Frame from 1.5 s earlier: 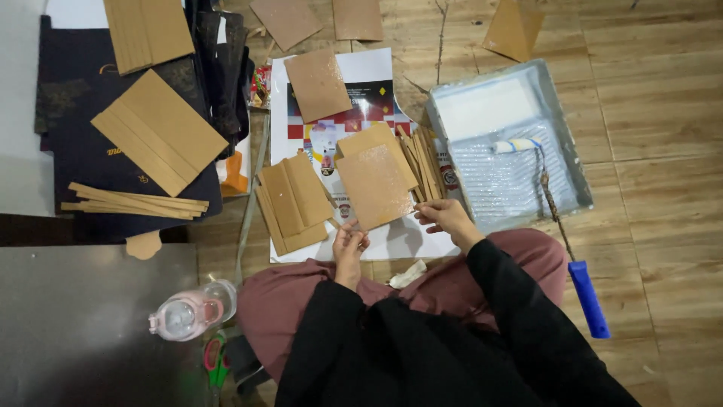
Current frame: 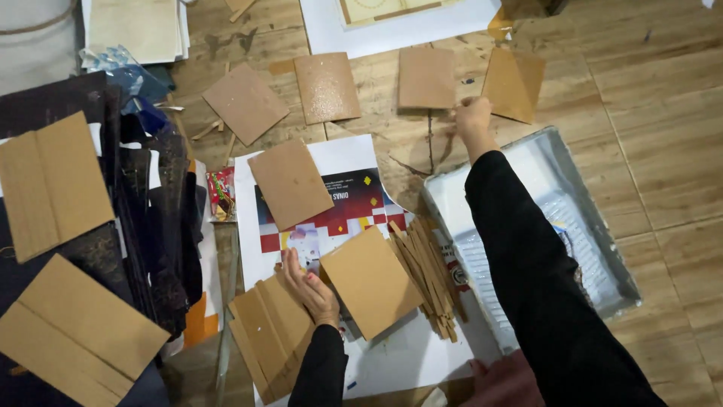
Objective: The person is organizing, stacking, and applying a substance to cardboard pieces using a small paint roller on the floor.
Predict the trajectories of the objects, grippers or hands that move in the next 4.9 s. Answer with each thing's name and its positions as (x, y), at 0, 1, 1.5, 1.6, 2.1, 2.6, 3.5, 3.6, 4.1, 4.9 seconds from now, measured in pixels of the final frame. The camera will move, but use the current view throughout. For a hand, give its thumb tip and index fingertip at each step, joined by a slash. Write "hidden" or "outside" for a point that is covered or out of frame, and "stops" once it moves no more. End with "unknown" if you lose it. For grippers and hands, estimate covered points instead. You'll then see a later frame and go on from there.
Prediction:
brown cardboard sheet: (512, 85) (512, 85) (514, 79) (516, 79) (518, 73) (390, 221) (378, 265) (379, 270) (378, 282) (377, 277)
small paint roller with blue handle: (555, 258) (555, 258) (555, 258) (555, 258) (555, 258) (555, 258) (555, 258) (580, 268) (604, 272) (464, 327)
left hand: (309, 278)/(294, 251) (312, 271)/(295, 247) (313, 269)/(296, 246) (314, 269)/(296, 246) (314, 272)/(293, 250) (303, 284)/(289, 266) (351, 330)/(351, 328) (352, 335)/(353, 336) (360, 357)/(356, 344) (368, 352)/(362, 341)
right hand: (462, 106)/(466, 103) (483, 95)/(516, 93) (483, 108)/(550, 95) (488, 109)/(556, 93) (531, 92)/(546, 87) (444, 262)/(451, 224) (637, 370)/(654, 348) (626, 387)/(643, 367) outside/(647, 405) outside

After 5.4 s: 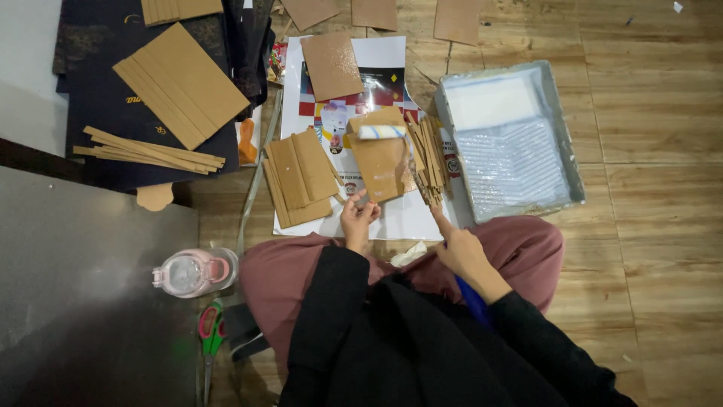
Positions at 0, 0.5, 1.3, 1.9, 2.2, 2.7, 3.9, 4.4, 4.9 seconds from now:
small paint roller with blue handle: (432, 200) (438, 219) (434, 193) (438, 209) (432, 198) (419, 185) (454, 234) (465, 243) (473, 252)
left hand: (371, 203)/(363, 192) (369, 203)/(363, 192) (370, 203)/(363, 192) (369, 204)/(362, 193) (370, 203)/(363, 193) (371, 205)/(365, 194) (321, 205)/(341, 190) (320, 205)/(344, 188) (352, 198)/(358, 194)
right hand: (442, 245)/(434, 210) (458, 263)/(446, 222) (452, 230)/(438, 195) (462, 251)/(442, 214) (455, 242)/(434, 206) (440, 229)/(421, 195) (497, 284)/(469, 248) (511, 300)/(481, 257) (507, 306)/(487, 265)

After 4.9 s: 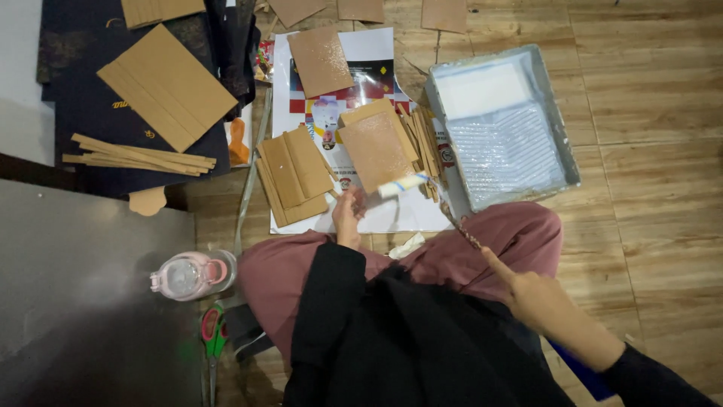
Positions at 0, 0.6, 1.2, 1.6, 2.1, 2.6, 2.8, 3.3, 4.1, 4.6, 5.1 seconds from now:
brown cardboard sheet: (376, 153) (376, 152) (370, 155) (370, 152) (371, 155) (371, 153) (372, 153) (371, 155) (374, 157) (376, 163) (412, 119)
small paint roller with blue handle: (470, 239) (450, 227) (446, 228) (449, 237) (435, 202) (450, 237) (453, 238) (427, 166) (543, 194) (542, 188) (542, 188)
left hand: (347, 192)/(353, 187) (365, 195)/(362, 191) (359, 196)/(355, 190) (357, 196)/(349, 183) (357, 198)/(349, 185) (357, 197)/(349, 185) (357, 196)/(349, 185) (358, 199)/(350, 187) (360, 199)/(353, 189) (360, 206)/(355, 193) (363, 194)/(361, 182)
right hand: (505, 289)/(484, 249) (484, 276)/(464, 241) (474, 274)/(459, 242) (485, 292)/(466, 253) (450, 243)/(437, 213) (480, 284)/(460, 247) (487, 287)/(466, 247) (440, 194)/(429, 169) (555, 194)/(559, 179) (416, 185)/(412, 183) (454, 139)/(450, 135)

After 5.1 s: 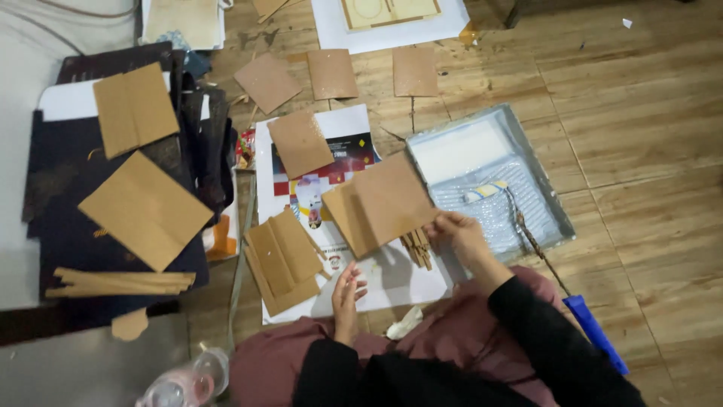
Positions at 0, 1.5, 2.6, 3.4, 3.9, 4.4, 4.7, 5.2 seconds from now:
brown cardboard sheet: (394, 199) (462, 80) stops
cardboard panel with narrow strips: (284, 251) (284, 251) (284, 251) (282, 250) (354, 220) (359, 217) stops
left hand: (353, 280)/(350, 265) (360, 277)/(359, 273) (270, 290)/(268, 280) (274, 292)/(270, 284) (336, 268)/(330, 252) (358, 268)/(341, 248) (360, 264)/(346, 244) (359, 263)/(349, 248)
right hand: (437, 219)/(433, 213) (544, 276)/(555, 261) (521, 244)/(515, 225) (318, 266)/(321, 257) (390, 244)/(391, 235) (400, 234)/(397, 227) (398, 229)/(399, 222) (375, 250)/(375, 231)

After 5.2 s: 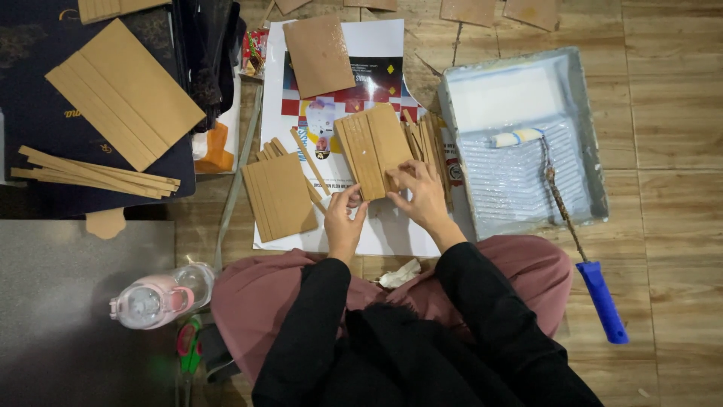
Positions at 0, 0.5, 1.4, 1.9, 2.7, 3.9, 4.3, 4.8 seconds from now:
small paint roller with blue handle: (563, 209) (563, 209) (563, 209) (563, 209) (565, 215) (469, 231) (442, 225) (422, 192)
left hand: (367, 205)/(358, 186) (370, 204)/(359, 186) (376, 204)/(364, 188) (375, 203)/(363, 188) (351, 221)/(339, 207) (372, 244)/(374, 219) stops
right hand: (387, 193)/(391, 173) (391, 195)/(389, 176) (393, 195)/(392, 174) (394, 196)/(393, 173) (572, 240)/(596, 222) (495, 292)/(480, 253) (461, 278)/(445, 242) (438, 244)/(423, 210)

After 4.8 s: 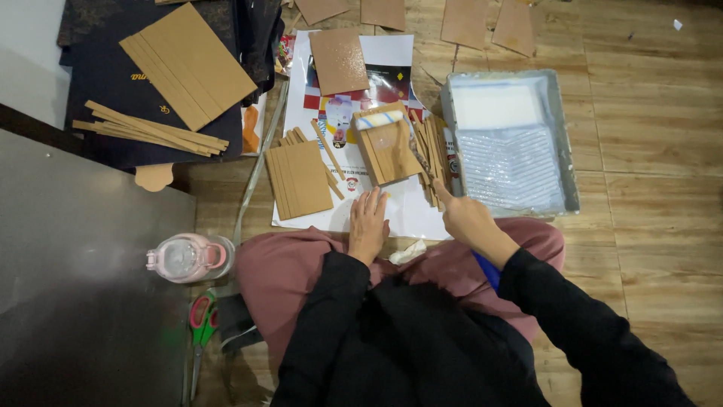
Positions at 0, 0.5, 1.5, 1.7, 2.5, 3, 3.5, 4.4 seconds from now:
small paint roller with blue handle: (430, 175) (430, 178) (440, 194) (439, 191) (457, 222) (462, 233) (492, 242) (552, 228)
left hand: (386, 222)/(384, 195) (384, 221)/(382, 195) (412, 182)/(412, 186) (410, 181)/(412, 186) (400, 194)/(395, 194) (384, 204)/(379, 203) (366, 204)/(361, 201) (364, 212)/(361, 205)
right hand: (448, 213)/(434, 186) (449, 219)/(437, 190) (454, 233)/(441, 202) (454, 233)/(441, 201) (481, 268)/(464, 231) (489, 283)/(472, 246) (516, 298)/(503, 258) (558, 262)/(561, 241)

